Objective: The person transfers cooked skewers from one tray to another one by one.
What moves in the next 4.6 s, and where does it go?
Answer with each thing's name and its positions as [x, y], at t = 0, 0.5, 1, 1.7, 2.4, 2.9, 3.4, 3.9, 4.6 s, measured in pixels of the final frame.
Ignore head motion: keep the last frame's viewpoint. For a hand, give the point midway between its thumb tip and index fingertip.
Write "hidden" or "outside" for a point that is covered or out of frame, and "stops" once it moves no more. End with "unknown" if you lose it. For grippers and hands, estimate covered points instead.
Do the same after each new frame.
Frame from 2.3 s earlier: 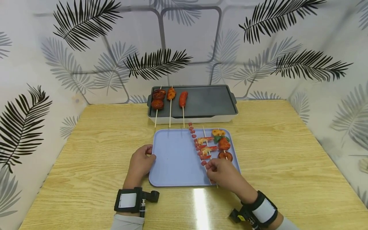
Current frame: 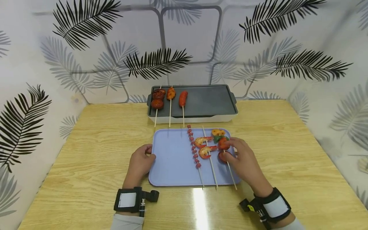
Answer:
left hand: [156, 148] [156, 148] [157, 147] [157, 148] [170, 138] [184, 121] [186, 114] [185, 118] [185, 120]
right hand: [222, 147] [233, 143] [231, 144] stops

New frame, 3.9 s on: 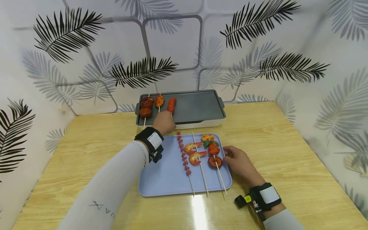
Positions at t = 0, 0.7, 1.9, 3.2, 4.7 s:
red sausage skewer: [171, 110] [172, 111] [177, 110] [170, 125] [169, 149]
left hand: [174, 124] [174, 126] [179, 125] [173, 141] [171, 162]

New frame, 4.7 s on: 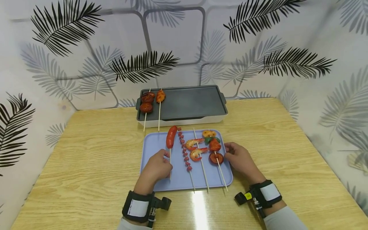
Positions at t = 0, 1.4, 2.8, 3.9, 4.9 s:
left hand: [172, 158] [177, 164] [173, 137] [168, 115] [164, 123]

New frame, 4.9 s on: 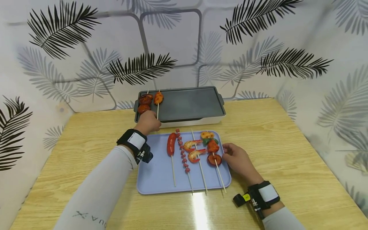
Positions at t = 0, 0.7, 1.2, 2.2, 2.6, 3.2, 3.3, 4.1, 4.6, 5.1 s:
orange chicken wing skewer: [158, 103] [162, 97] [168, 105] [169, 105] [169, 104] [164, 98] [164, 97] [163, 101] [160, 107] [161, 112]
left hand: [162, 124] [161, 121] [160, 123] [163, 122] [161, 122] [160, 121] [161, 122] [163, 127] [161, 131] [160, 136]

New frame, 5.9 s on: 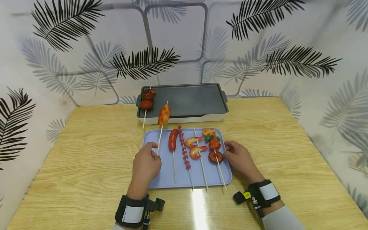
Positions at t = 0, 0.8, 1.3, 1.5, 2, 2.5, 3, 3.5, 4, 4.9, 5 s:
orange chicken wing skewer: [162, 123] [161, 138] [161, 145] stops
left hand: [161, 148] [158, 161] [157, 167] [158, 168] [159, 168] [159, 166] [159, 151] [157, 145] [149, 129] [147, 110] [147, 111]

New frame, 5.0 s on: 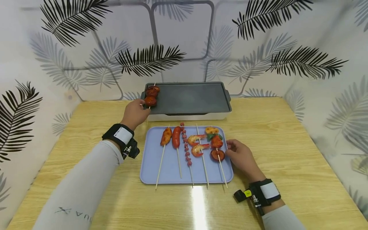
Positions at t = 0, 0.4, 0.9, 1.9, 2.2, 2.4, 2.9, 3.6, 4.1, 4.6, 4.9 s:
brown mushroom skewer: [150, 102] [150, 101] [151, 101] [148, 101] [147, 102] [147, 102] [150, 102] [152, 107] [152, 109] [156, 120] [155, 127]
left hand: [151, 108] [152, 112] [150, 116] [149, 117] [151, 115] [151, 116] [153, 116] [156, 121] [157, 124] [158, 133] [159, 140]

